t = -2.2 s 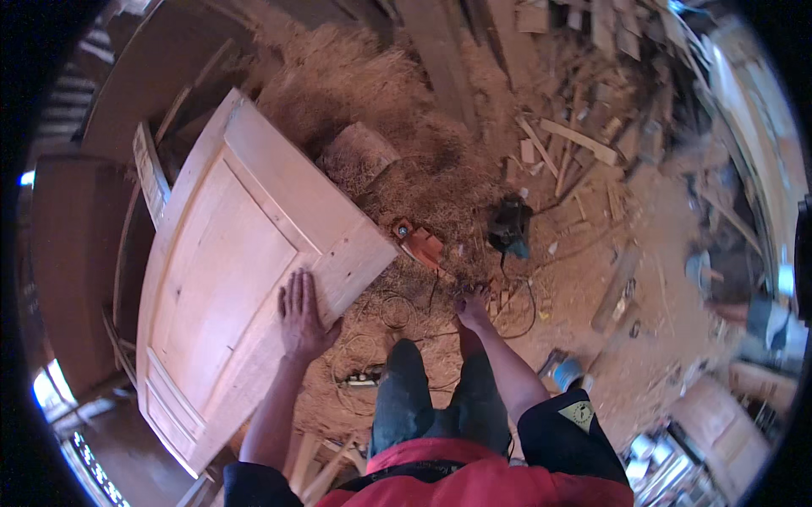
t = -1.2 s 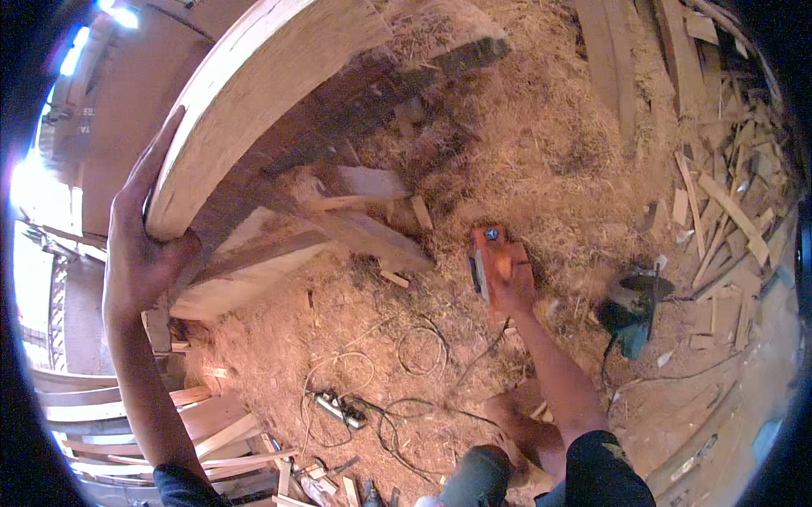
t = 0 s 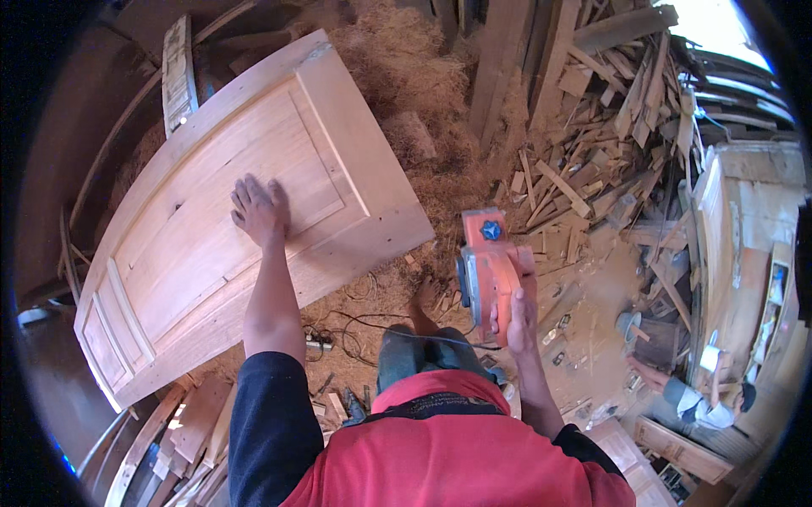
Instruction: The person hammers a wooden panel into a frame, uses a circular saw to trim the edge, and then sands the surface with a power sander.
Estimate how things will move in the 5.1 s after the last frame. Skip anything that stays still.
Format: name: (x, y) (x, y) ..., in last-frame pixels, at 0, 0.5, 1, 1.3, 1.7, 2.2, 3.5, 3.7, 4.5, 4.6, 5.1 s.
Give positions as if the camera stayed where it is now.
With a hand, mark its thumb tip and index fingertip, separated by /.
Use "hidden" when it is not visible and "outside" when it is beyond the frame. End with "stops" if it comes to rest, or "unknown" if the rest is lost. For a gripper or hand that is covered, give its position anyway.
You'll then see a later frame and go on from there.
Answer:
orange electric hand planer: (491, 270) (414, 216) (397, 177) (404, 196) (385, 170) (413, 230) (378, 225) (378, 230) (376, 213) (358, 182) (379, 185)
right hand: (519, 288)/(495, 291) (446, 251)/(432, 258) (426, 209)/(414, 215) (436, 236)/(430, 214) (415, 196)/(413, 169) (460, 278)/(447, 269) (423, 278)/(420, 249) (423, 284)/(420, 254) (431, 269)/(419, 261) (403, 220)/(397, 203) (431, 218)/(422, 216)

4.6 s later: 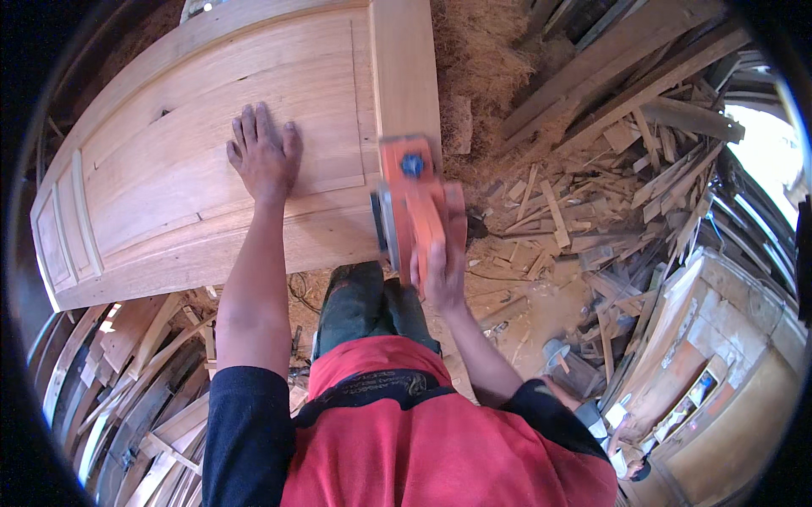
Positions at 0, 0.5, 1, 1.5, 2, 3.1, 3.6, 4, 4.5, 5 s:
orange electric hand planer: (417, 205) (438, 219) (436, 140) outside (449, 238) outside (438, 221) (438, 187) (420, 31) (414, 11)
right hand: (431, 239)/(426, 210) (463, 254)/(446, 235) (464, 151)/(436, 164) outside (470, 279)/(454, 259) outside (461, 261)/(438, 246) (460, 216)/(439, 218) (447, 10)/(425, 43) outside/(413, 3)

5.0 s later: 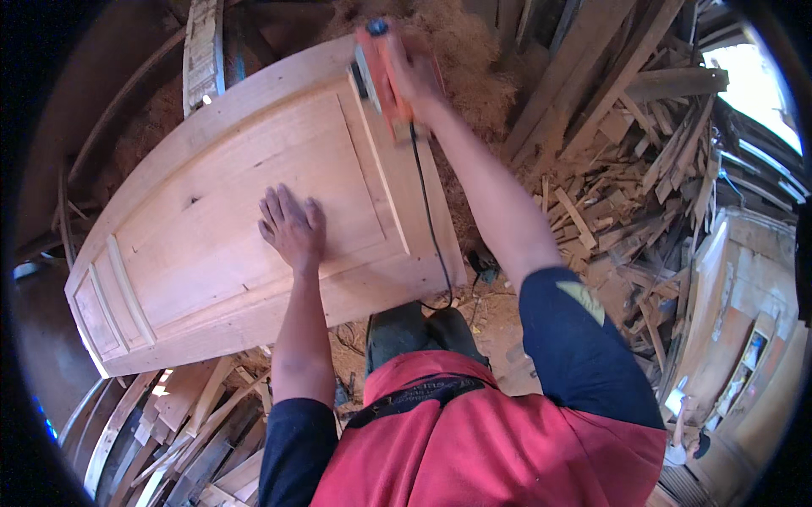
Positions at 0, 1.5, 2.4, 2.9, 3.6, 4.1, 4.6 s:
orange electric hand planer: (387, 76) (351, 41) (452, 248) (411, 124) (378, 45) (447, 285) (383, 143)
right hand: (394, 40)/(385, 68) (352, 10)/(359, 28) (473, 272)/(459, 271) (425, 108)/(414, 133) (385, 13)/(383, 41) (463, 323)/(459, 292) (395, 134)/(391, 158)

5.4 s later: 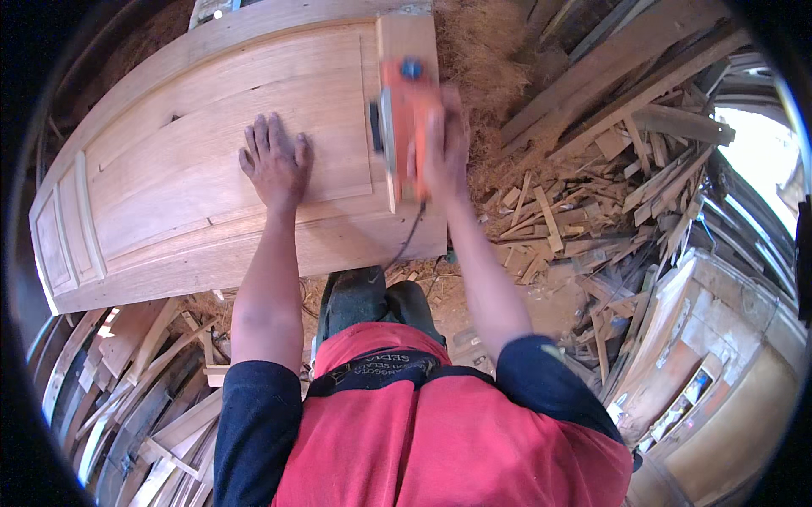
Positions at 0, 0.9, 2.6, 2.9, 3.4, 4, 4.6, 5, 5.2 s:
orange electric hand planer: (411, 124) (410, 103) (433, 87) (425, 21) (485, 159) (424, 286) (384, 246) stops
left hand: (301, 136)/(272, 114) (299, 138)/(272, 116) (299, 140)/(269, 118) (299, 140)/(270, 119) (296, 138)/(271, 119) (325, 246)/(341, 215) (309, 232)/(324, 225) stops
right hand: (439, 119)/(418, 129) (429, 97)/(409, 117) (457, 77)/(433, 102) outside/(424, 23) (495, 180)/(490, 184) (416, 312)/(420, 308) (379, 266)/(385, 256) stops

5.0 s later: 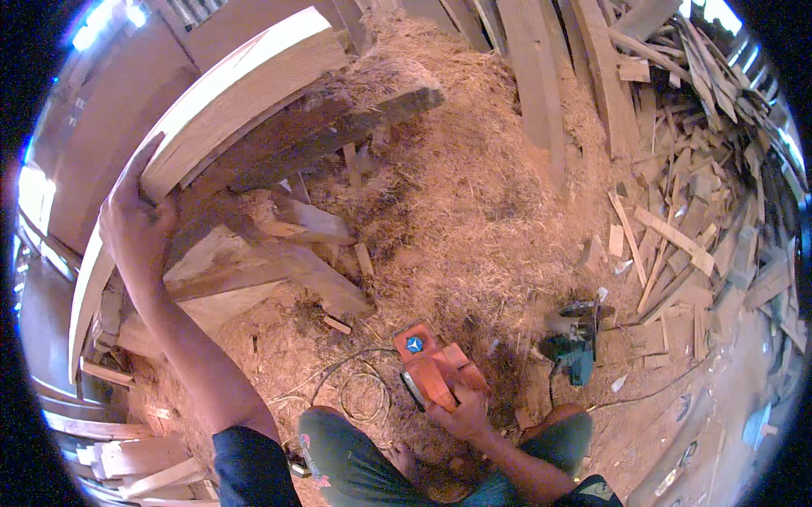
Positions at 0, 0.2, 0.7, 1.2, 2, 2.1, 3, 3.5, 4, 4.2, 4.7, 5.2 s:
orange electric hand planer: (435, 368) (429, 365) (424, 367) (432, 370) (451, 388) (452, 395) hidden hidden hidden outside outside outside
left hand: (158, 194)/(150, 135) (159, 193)/(152, 133) (166, 183)/(159, 132) (152, 187)/(149, 135) (160, 224)/(168, 152) (172, 220)/(178, 147) unknown
right hand: (428, 406)/(441, 398) (424, 403)/(437, 394) (420, 399)/(434, 390) (422, 404)/(435, 390) (435, 430)/(448, 416) (435, 440)/(451, 426) unknown

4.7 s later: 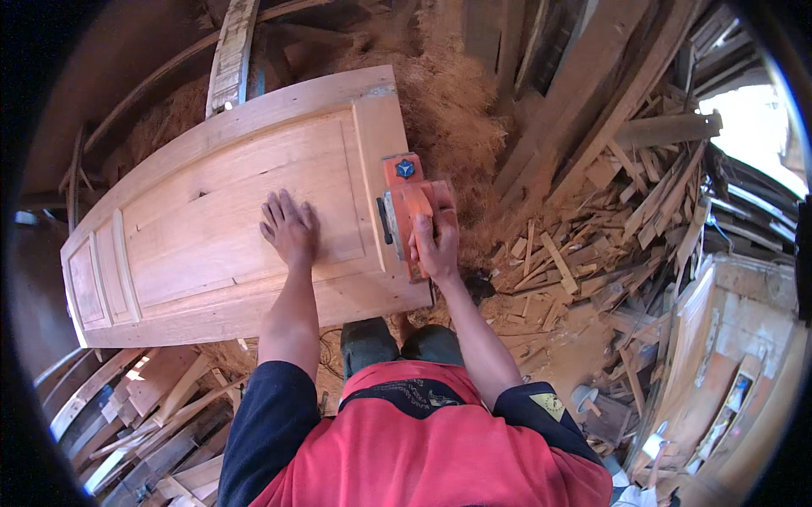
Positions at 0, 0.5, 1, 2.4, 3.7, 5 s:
orange electric hand planer: (414, 212) (391, 136) (381, 78) (431, 288) (410, 198) (422, 336)
right hand: (420, 215)/(412, 224) (400, 124)/(396, 146) (388, 51)/(385, 64) (442, 312)/(433, 313) (420, 200)/(413, 216) (430, 371)/(426, 358)

